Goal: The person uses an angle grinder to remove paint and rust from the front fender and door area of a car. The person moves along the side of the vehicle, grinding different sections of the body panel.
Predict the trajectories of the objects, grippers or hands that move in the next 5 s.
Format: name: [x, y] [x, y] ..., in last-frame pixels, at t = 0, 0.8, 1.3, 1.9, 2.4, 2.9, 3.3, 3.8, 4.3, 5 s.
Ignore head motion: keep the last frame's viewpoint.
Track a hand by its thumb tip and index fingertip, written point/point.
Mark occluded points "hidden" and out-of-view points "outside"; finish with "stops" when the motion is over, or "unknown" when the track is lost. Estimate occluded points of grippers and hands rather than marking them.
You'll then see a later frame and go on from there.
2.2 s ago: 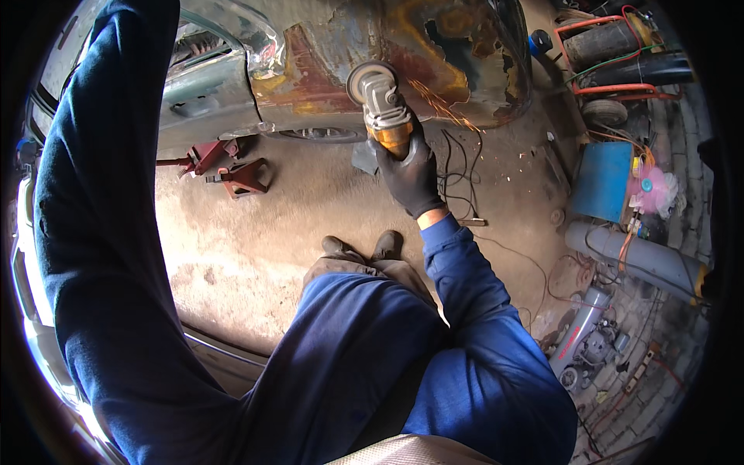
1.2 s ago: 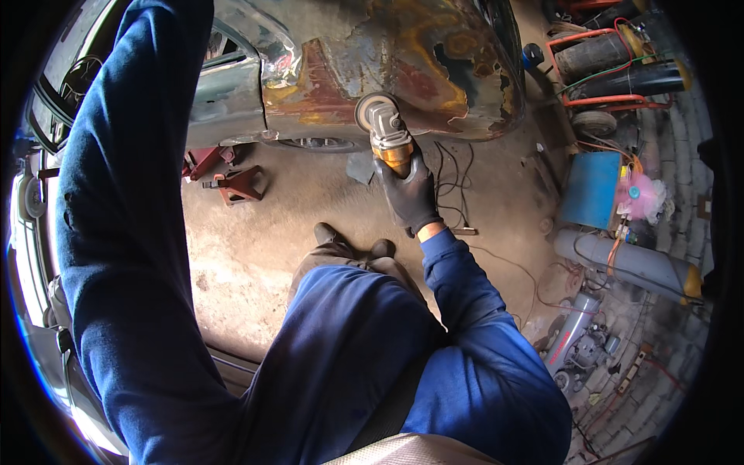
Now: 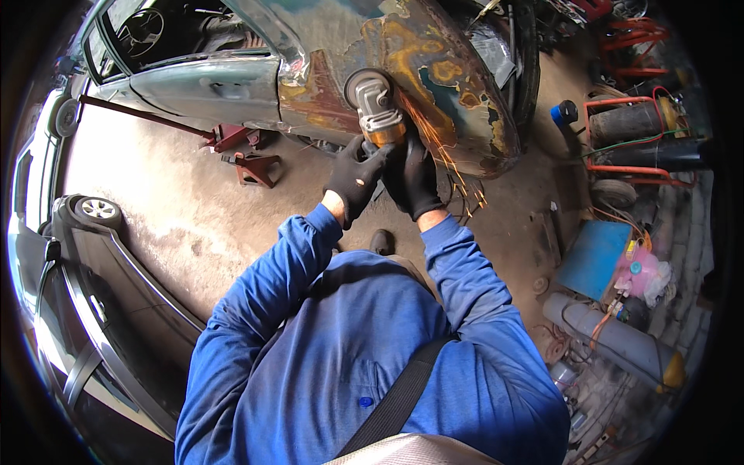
yellow angle grinder: [382, 126] [381, 111] [386, 106] [393, 86] [390, 96] [388, 95] [390, 90] [390, 125] [385, 143] [383, 160]
left hand: [388, 149]/[385, 143] [385, 132]/[385, 127] [391, 130]/[389, 128] [393, 110]/[394, 104] [392, 117]/[393, 113] [384, 111]/[395, 105] [387, 107]/[394, 105] [388, 141]/[395, 137] [382, 159]/[388, 150] [381, 172]/[389, 170]
right hand: [375, 149]/[399, 113] [374, 134]/[401, 95] [379, 133]/[406, 91] [382, 114]/[410, 73] [376, 131]/[414, 85] [376, 140]/[422, 80] [374, 137]/[422, 83] [381, 163]/[417, 115] [376, 180]/[407, 138] [376, 194]/[401, 155]

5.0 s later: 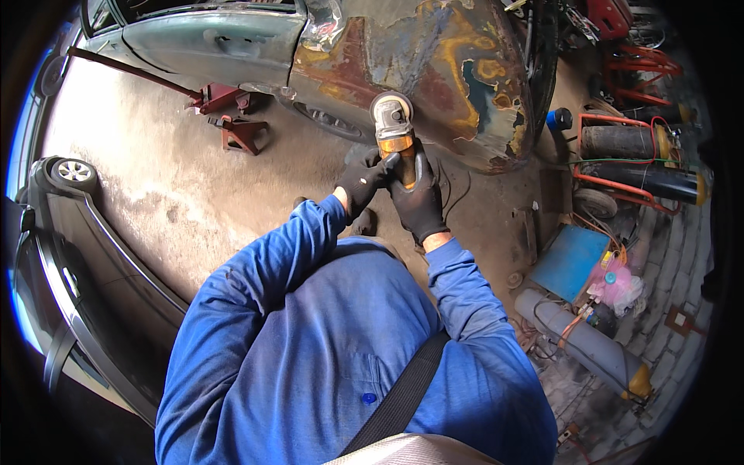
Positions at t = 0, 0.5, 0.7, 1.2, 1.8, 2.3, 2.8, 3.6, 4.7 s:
yellow angle grinder: [396, 142] [402, 148] [405, 150] [398, 145] [394, 143] [374, 133] [374, 128] [371, 114] [373, 91]
left hand: [396, 154]/[400, 153] [399, 161]/[405, 163] [400, 161]/[405, 172] [394, 157]/[403, 174] [391, 152]/[400, 175] [371, 145]/[384, 162] [370, 141]/[380, 151] [370, 129]/[379, 138] [370, 107]/[377, 124]
right hand: [384, 176]/[415, 140] [392, 184]/[421, 148] [399, 186]/[426, 149] [400, 185]/[424, 143] [395, 182]/[418, 140] [380, 174]/[398, 129] [372, 166]/[396, 121] [366, 154]/[393, 108] [356, 128]/[389, 90]

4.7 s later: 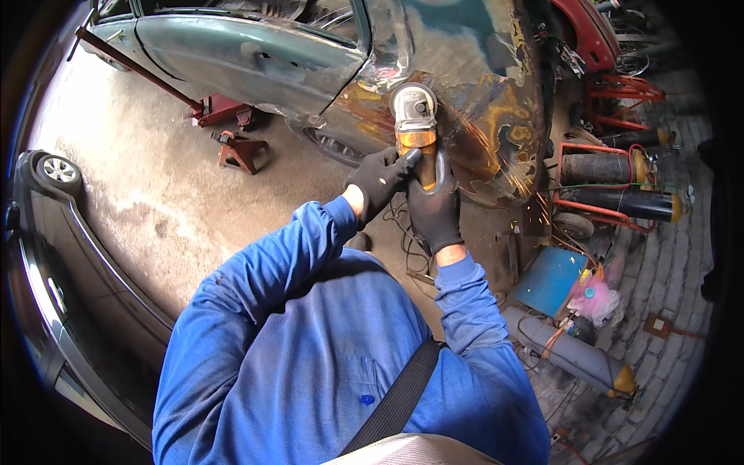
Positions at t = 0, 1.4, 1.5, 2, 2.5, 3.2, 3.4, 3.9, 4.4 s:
yellow angle grinder: [417, 137] [413, 144] [413, 142] [406, 165] [407, 160] [412, 165] [421, 183] [433, 177] [446, 184]
left hand: [414, 153]/[413, 166] [408, 158]/[410, 164] [409, 159]/[408, 164] [405, 179]/[407, 187] [403, 176]/[407, 180] [413, 177]/[412, 182] [419, 196]/[416, 196] [432, 194]/[428, 192] [444, 205]/[444, 194]
right hand: [403, 171]/[432, 138] [401, 179]/[434, 145] [404, 177]/[433, 147] [395, 198]/[421, 169] [398, 195]/[427, 164] [399, 192]/[430, 167] [405, 210]/[428, 189] [421, 201]/[447, 178] [424, 206]/[451, 188]

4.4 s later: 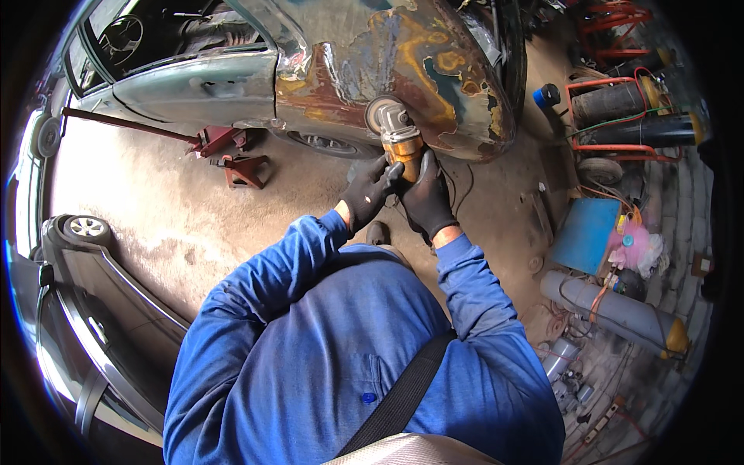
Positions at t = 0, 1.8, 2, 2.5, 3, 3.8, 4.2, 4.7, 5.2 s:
yellow angle grinder: [402, 145] [383, 151] [355, 140] [317, 133] [420, 163] [229, 68] [225, 48] [221, 44] [213, 49]
left hand: [400, 167]/[406, 157] [264, 306]/[265, 305] [256, 296]/[258, 295] [240, 303]/[243, 307] [240, 252]/[242, 252] [211, 228]/[215, 233] [196, 208]/[201, 212] [198, 135]/[213, 128] [184, 70]/[212, 62]
right hand: [384, 174]/[413, 148] [369, 168]/[397, 134] [341, 158]/[367, 119] [303, 150]/[331, 119] [400, 173]/[424, 166] [222, 97]/[238, 51] [211, 68]/[234, 29] [205, 63]/[230, 35] [201, 66]/[227, 32]

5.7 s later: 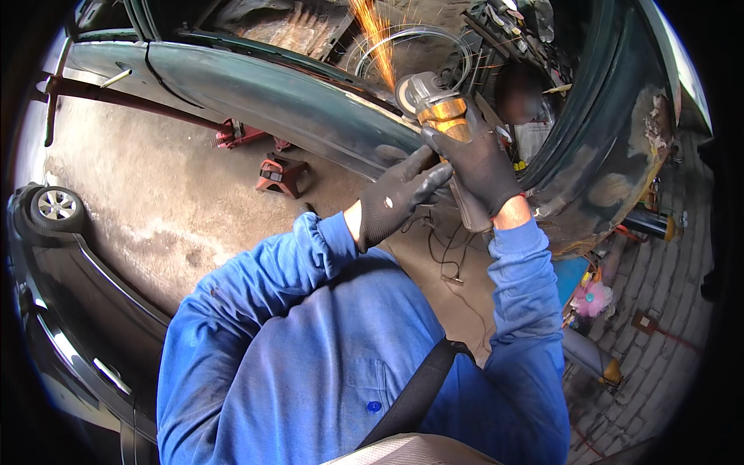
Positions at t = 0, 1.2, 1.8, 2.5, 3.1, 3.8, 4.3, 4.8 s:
yellow angle grinder: [444, 116] [425, 107] [461, 138] [466, 138] [488, 190] [487, 349] [514, 381] [543, 372]
left hand: [443, 162]/[444, 142] [429, 164]/[433, 144] [468, 179]/[471, 176] [479, 188]/[473, 182] [374, 225]/[369, 211] [279, 295]/[271, 295] [386, 289]/[377, 268] [523, 384]/[523, 367]
right hand: [425, 131]/[445, 99] [418, 136]/[441, 93] [466, 155]/[478, 109] [465, 163]/[487, 111] [475, 228]/[502, 178] [468, 358]/[502, 340] [511, 379]/[522, 376] [548, 376]/[550, 367]

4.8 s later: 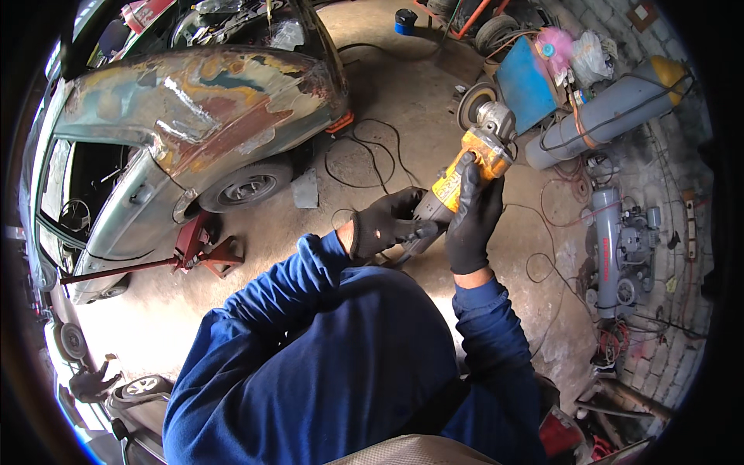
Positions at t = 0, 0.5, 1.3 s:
yellow angle grinder: [467, 172] [442, 121] [399, 50]
left hand: [435, 230]/[436, 204] [445, 152]/[441, 151] [425, 67]/[412, 74]
right hand: [475, 166]/[478, 151] [504, 171]/[504, 161] [547, 131]/[545, 132]

